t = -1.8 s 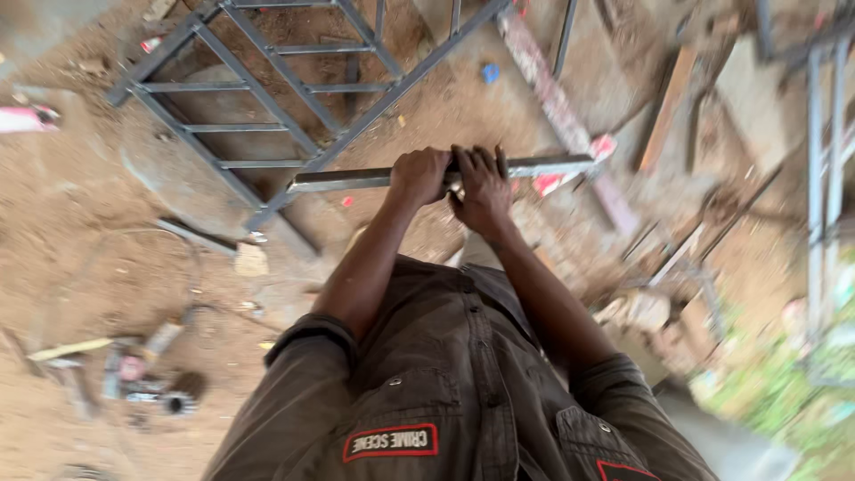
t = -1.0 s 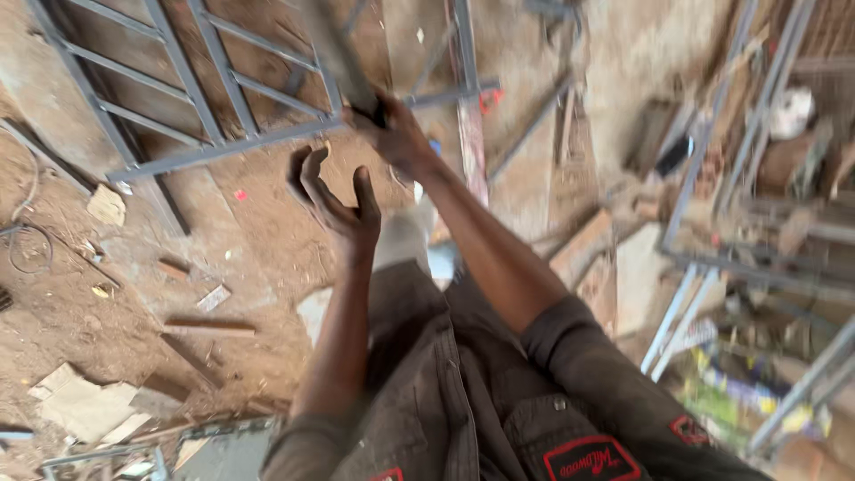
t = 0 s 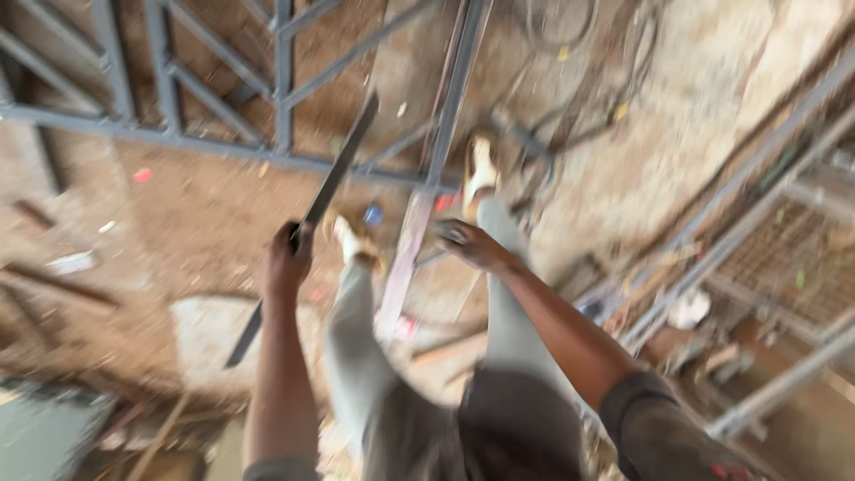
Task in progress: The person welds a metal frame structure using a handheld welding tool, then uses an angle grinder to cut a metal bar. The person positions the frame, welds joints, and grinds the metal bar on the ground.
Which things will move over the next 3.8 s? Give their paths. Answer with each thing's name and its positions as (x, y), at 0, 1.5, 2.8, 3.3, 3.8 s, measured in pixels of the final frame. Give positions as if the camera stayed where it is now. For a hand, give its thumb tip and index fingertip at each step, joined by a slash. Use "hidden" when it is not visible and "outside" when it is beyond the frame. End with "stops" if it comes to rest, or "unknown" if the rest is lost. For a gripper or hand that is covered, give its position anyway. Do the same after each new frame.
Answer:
square steel bar with angled ends: (306, 227) (376, 93) hidden hidden (348, 111)
welding electrode holder with rod and cable: (530, 143) (524, 126) (524, 123) (527, 122) (529, 131)
left hand: (309, 220)/(305, 220) (387, 88)/(375, 88) unknown
right hand: (441, 239)/(440, 227) (513, 129)/(528, 122) (516, 129)/(528, 123) (518, 127)/(532, 123) (518, 130)/(534, 114)

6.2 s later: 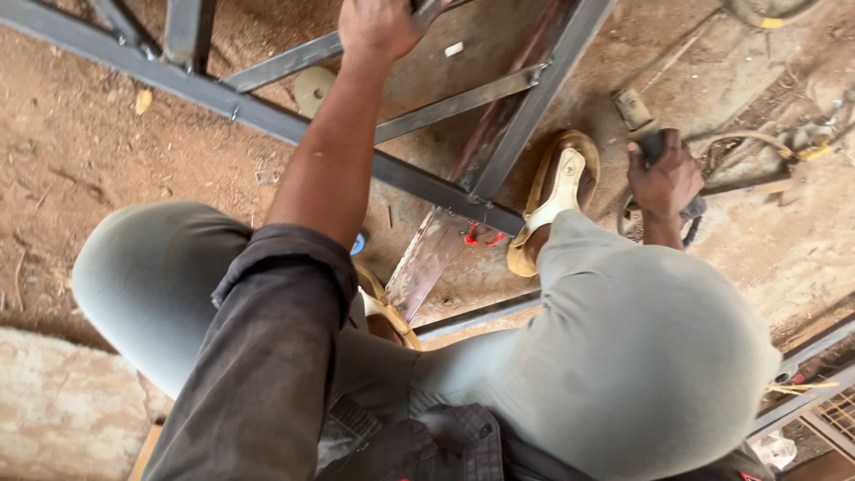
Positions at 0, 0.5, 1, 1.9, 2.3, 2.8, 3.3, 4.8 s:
square steel bar with angled ends: (381, 29) (371, 8) outside (406, 14) outside outside outside (409, 9)
right hand: (632, 149)/(663, 140) (658, 121)/(688, 114) outside (449, 8)/outside outside (454, 21)/outside (458, 16)/outside outside

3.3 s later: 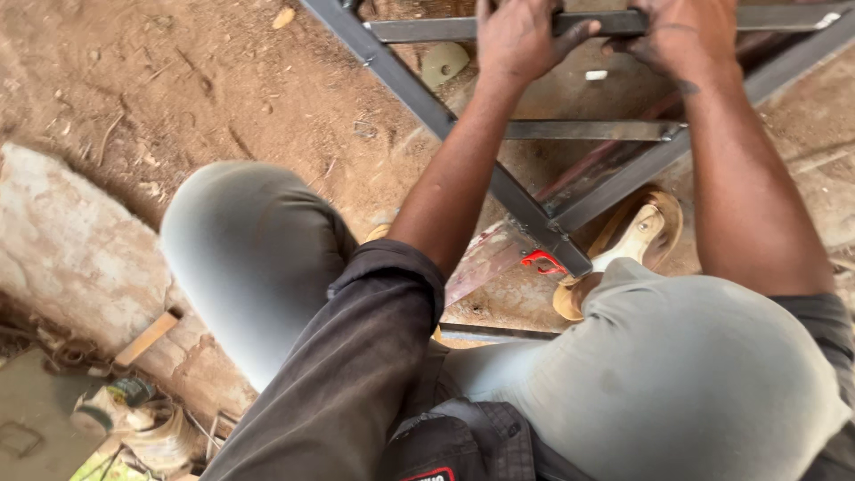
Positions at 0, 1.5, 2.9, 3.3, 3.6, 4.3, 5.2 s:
square steel bar with angled ends: (601, 23) (569, 24) stops
welding electrode holder with rod and cable: hidden (765, 257) (765, 257) (765, 257) (765, 257) (768, 254) (785, 264)
left hand: (591, 33)/(546, 22) (584, 29)/(542, 22) (564, 25)/(521, 13) (565, 26)/(522, 7) (568, 26)/(530, 16) stops
right hand: (614, 47)/(638, 27) (612, 15)/(615, 29) (695, 53)/(778, 8) (718, 73)/(803, 25) (783, 81)/outside (731, 210)/(778, 227) (741, 54)/(834, 3)

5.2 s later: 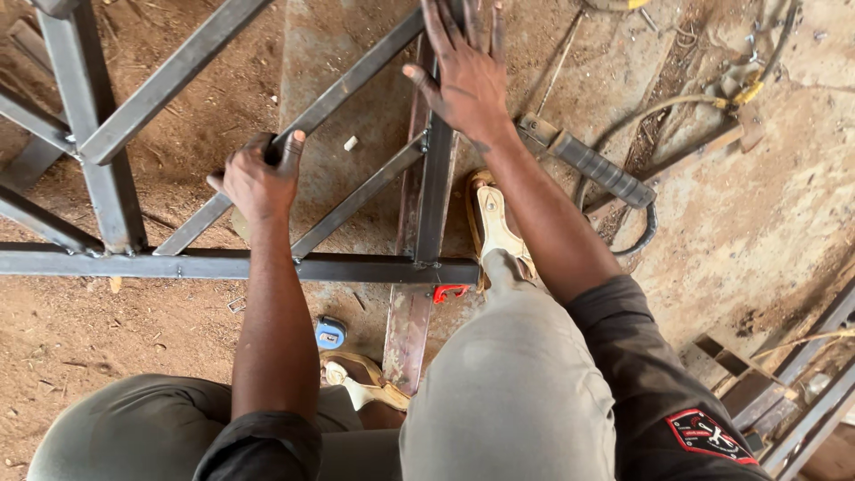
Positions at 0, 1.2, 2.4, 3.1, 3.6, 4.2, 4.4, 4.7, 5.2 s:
welding electrode holder with rod and cable: (583, 158) (583, 158) (583, 158) (583, 158) (583, 158) (570, 151) (570, 165) (517, 140) (511, 143)
right hand: (405, 70)/outside (414, 67)/outside (438, 16)/outside (446, 14)/(520, 0) (462, 2)/outside (557, 161)/(586, 149) (522, 188)/(547, 160) (477, 164)/(523, 124) (469, 168)/(505, 134)

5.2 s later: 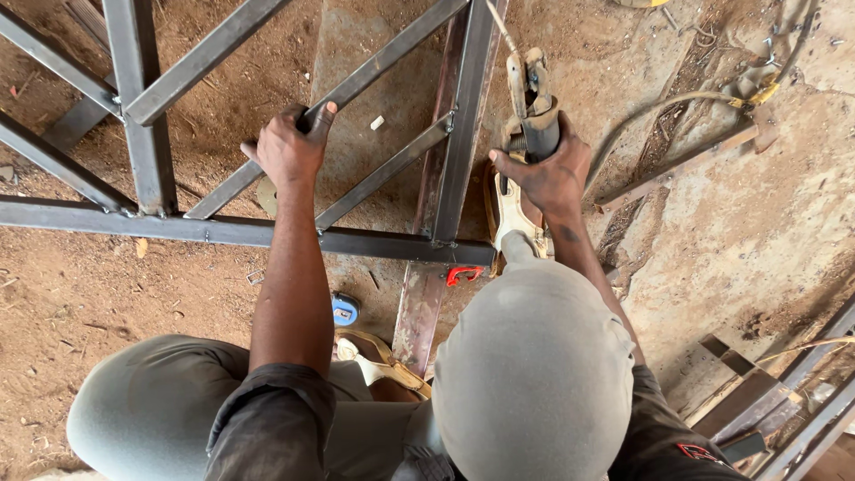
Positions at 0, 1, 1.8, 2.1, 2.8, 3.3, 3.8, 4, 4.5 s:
welding electrode holder with rod and cable: (538, 126) (524, 135) (524, 136) (522, 137) (582, 124) (532, 117) stops
right hand: (494, 152)/(530, 121) (483, 161)/(521, 129) (483, 163)/(518, 131) (481, 162)/(515, 129) (547, 129)/(592, 90) (457, 51)/outside (449, 32)/outside (447, 33)/outside (446, 42)/outside

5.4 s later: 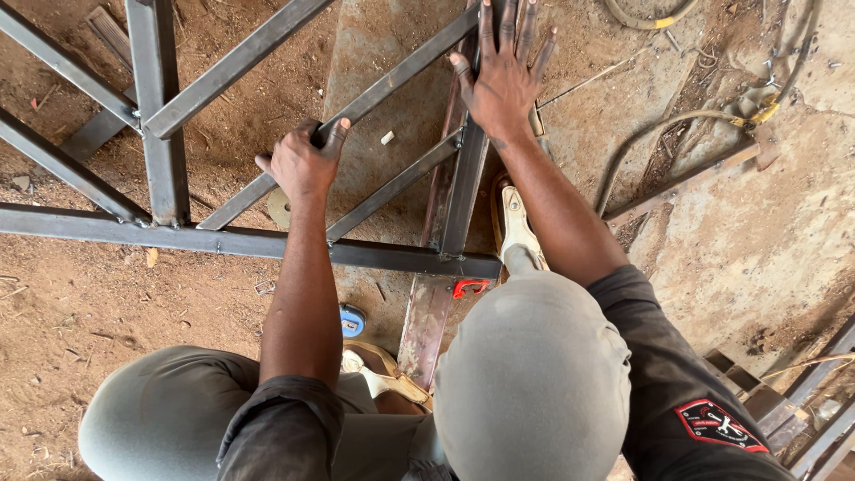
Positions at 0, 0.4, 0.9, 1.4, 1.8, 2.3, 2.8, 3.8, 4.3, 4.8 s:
welding electrode holder with rod and cable: (538, 134) (538, 134) (538, 134) (539, 157) (551, 147) (589, 38) outside (550, 125) (535, 149) (529, 151)
right hand: (453, 56)/(489, 5) (455, 56)/(489, 7) (454, 56)/(488, 6) (525, 168)/(564, 153) (546, 187)/(571, 173) (530, 87)/(582, 52) (522, 35)/(570, 16) (504, 166)/(553, 128) (494, 185)/(545, 147) (493, 187)/(549, 149)

